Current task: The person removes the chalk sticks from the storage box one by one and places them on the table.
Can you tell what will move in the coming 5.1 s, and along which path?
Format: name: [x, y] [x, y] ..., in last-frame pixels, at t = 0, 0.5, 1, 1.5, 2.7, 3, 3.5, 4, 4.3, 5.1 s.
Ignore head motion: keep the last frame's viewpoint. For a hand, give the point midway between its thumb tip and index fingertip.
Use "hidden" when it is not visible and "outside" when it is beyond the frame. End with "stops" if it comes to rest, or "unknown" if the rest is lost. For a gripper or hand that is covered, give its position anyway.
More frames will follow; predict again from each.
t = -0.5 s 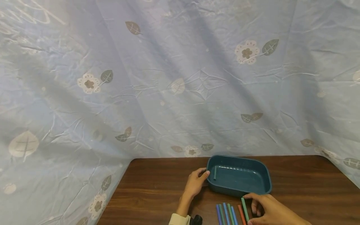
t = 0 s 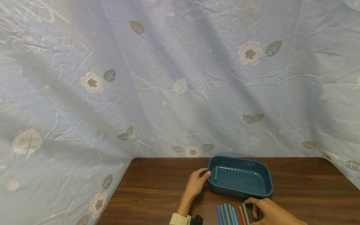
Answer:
right hand: [246, 213] [246, 215] [246, 214] [242, 208] [230, 170] [227, 165] [223, 163] [218, 167] [216, 170] [214, 173]

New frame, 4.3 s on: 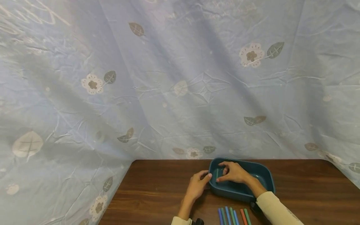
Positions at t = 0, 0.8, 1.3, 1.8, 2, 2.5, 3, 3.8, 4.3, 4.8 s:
dark teal chalk stick: [217, 175] [217, 175] [217, 176] [217, 173] [216, 172] [220, 175] [225, 185] [241, 209] [247, 216] [250, 219]
right hand: [217, 172] [216, 175] [216, 175] [215, 172] [214, 170] [218, 171] [223, 182] [239, 205] [245, 213] [247, 216]

